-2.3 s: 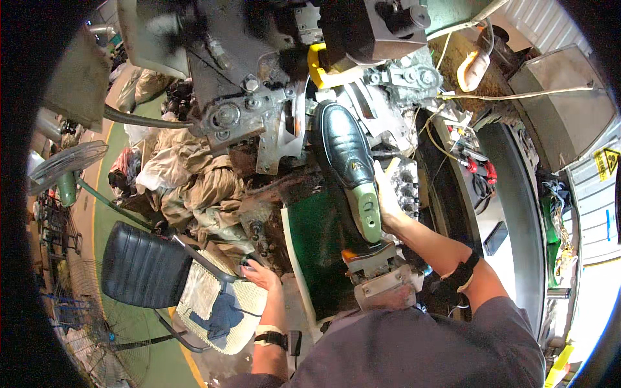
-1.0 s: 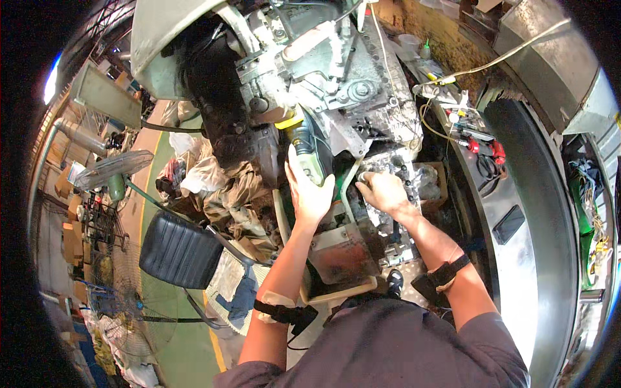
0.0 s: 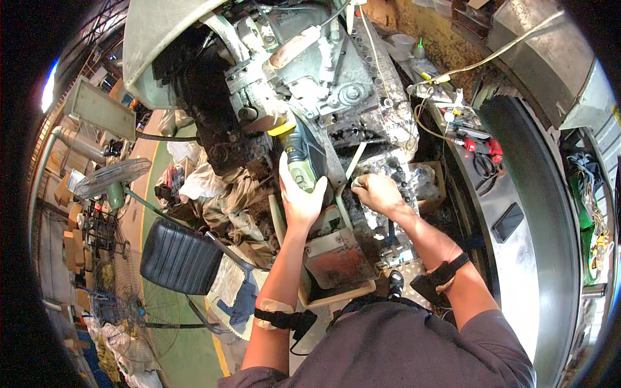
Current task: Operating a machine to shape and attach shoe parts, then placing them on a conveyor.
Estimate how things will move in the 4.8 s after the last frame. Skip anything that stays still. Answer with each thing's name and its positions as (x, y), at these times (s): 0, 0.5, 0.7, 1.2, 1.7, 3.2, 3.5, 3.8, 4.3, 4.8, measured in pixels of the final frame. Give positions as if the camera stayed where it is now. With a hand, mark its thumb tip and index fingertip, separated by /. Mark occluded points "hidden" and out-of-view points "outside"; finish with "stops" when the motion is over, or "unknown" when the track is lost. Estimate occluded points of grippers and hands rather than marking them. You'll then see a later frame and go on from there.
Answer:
black leather shoe on green last: (302, 157) (302, 157) (302, 157) (294, 163) (284, 159) (550, 319) (544, 347) (551, 345) stops
right hand: (354, 190)/(358, 188) (353, 185)/(359, 185) (354, 188)/(358, 185) (335, 184)/(345, 146) (309, 192)/(325, 137) (553, 334)/(549, 328) (531, 352)/(534, 363) (495, 281)/(504, 276) (533, 261)/(536, 263) (549, 233)/(541, 235)

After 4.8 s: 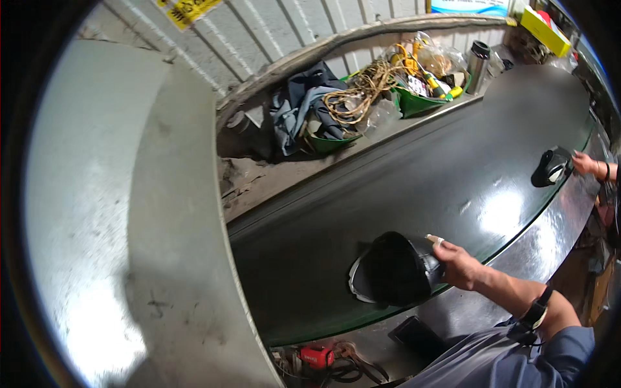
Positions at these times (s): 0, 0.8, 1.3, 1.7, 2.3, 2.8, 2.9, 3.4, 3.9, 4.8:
black leather shoe upper: (396, 270) (469, 270) (518, 245) (536, 268) (488, 287) (494, 303) (493, 314) outside outside outside
green shoe last: hidden (228, 284) (416, 283) (478, 289) (499, 297) (509, 309) (510, 317) (514, 371) outside outside
left hand: (237, 295)/(229, 301) (242, 287)/(231, 297) (436, 314)/(443, 297) (520, 311)/(518, 310) (457, 261)/(447, 261) (478, 278)/(459, 281) (474, 289)/(459, 293) outside unknown
right hand: (436, 245)/(427, 239) (507, 279)/(492, 262) (546, 249)/(531, 247) (563, 262)/(554, 254) (503, 318)/(521, 283) (513, 329)/(520, 298) (520, 337)/(523, 303) (494, 383)/(478, 374) outside outside

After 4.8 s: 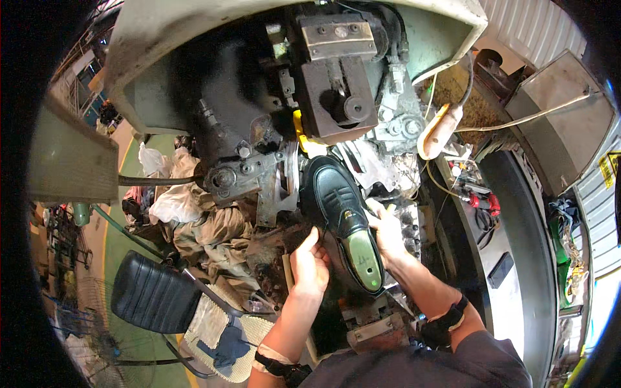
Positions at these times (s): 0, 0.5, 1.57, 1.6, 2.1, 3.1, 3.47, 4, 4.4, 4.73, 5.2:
green shoe last: (363, 258) (361, 265) (356, 258) (354, 258) (359, 255) (352, 240) (339, 232) (334, 236) (334, 238) (336, 239) (339, 240)
left hand: (314, 228)/(322, 227) (312, 225)/(321, 224) (309, 220)/(329, 212) (308, 218)/(329, 211) (308, 226)/(326, 223) (294, 275)/(283, 263) (368, 243)/(317, 221) (366, 244)/(318, 222) (363, 246)/(316, 223) unknown
right hand: (364, 210)/(364, 200) (361, 210)/(369, 195) (365, 218)/(348, 216) (364, 219)/(348, 216) (368, 218)/(350, 223) (392, 253)/(391, 234) (386, 251)/(387, 233) (389, 249)/(388, 232) stops

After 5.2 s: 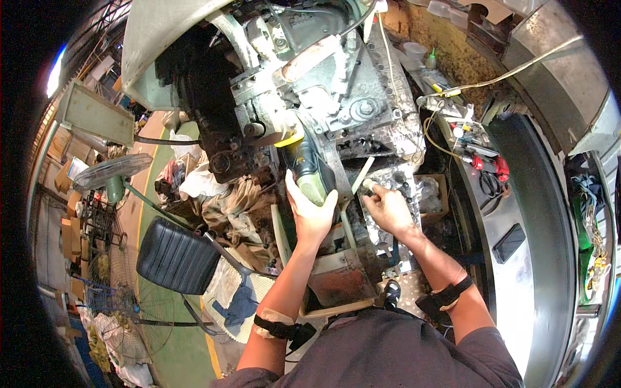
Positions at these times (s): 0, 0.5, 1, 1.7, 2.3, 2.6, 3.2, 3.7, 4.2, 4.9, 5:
black leather shoe upper: (306, 158) (307, 159) (309, 159) (298, 164) (395, 263) (471, 271) (539, 357) outside stops
green shoe last: (313, 189) (314, 189) (320, 196) (315, 186) (394, 315) (472, 324) (531, 370) outside stops
right hand: (367, 199)/(367, 184) (369, 198)/(369, 185) (354, 194)/(367, 158) (300, 215)/(330, 155) (390, 309)/(436, 288) (444, 347)/(490, 312) (541, 371)/(539, 366) (526, 332)/(529, 329) (529, 303)/(531, 305) (549, 271)/(535, 275) (546, 271)/(535, 275)

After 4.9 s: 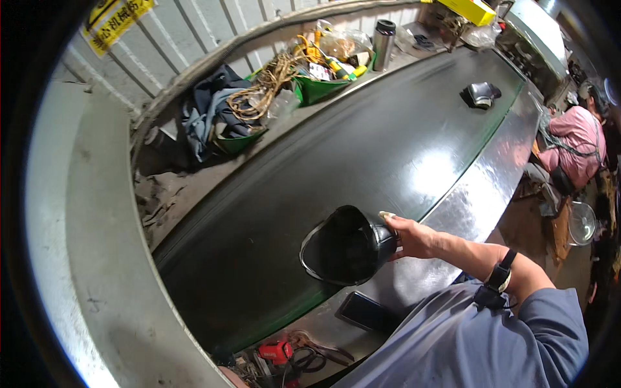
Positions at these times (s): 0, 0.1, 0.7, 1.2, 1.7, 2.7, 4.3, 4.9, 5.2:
black leather shoe upper: (348, 246) (352, 248) (399, 238) (441, 194) (448, 255) (434, 260) outside outside outside
green shoe last: hidden hidden (187, 308) (382, 263) (406, 251) (465, 264) outside outside outside
left hand: (196, 302)/(193, 303) (198, 303)/(193, 305) (206, 304)/(197, 313) (401, 281)/(407, 263) (388, 241)/(401, 238) (405, 248)/(392, 256) outside outside outside
right hand: (386, 217)/(380, 216) (388, 224)/(381, 221) (443, 242)/(423, 220) (486, 198)/(465, 197) (483, 263)/(477, 251) (470, 276)/(466, 249) outside outside outside

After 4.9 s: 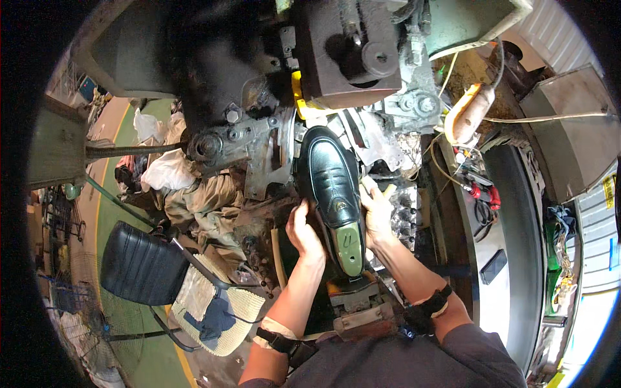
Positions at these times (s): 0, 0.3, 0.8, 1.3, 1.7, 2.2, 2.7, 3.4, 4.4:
black leather shoe upper: (331, 181) (330, 181) (331, 178) (326, 159) (338, 158) (345, 184) (326, 185) (259, 173) (337, 190)
green shoe last: (348, 248) (347, 250) (348, 246) (352, 218) (356, 201) (356, 218) (326, 219) (291, 194) (342, 230)
left hand: (301, 202)/(309, 201) (304, 203)/(311, 200) (297, 198)/(307, 194) (292, 237)/(289, 233) (381, 225)/(345, 190) (366, 231)/(343, 196) (340, 230)/(310, 195) (314, 204)/(284, 170) (341, 225)/(309, 192)
right hand: (360, 188)/(360, 175) (364, 182)/(358, 173) (362, 182)/(350, 173) (357, 182)/(345, 192) (400, 214)/(397, 198) (423, 223)/(422, 206) (443, 305)/(447, 297) (419, 352)/(419, 349) (431, 281)/(434, 264)

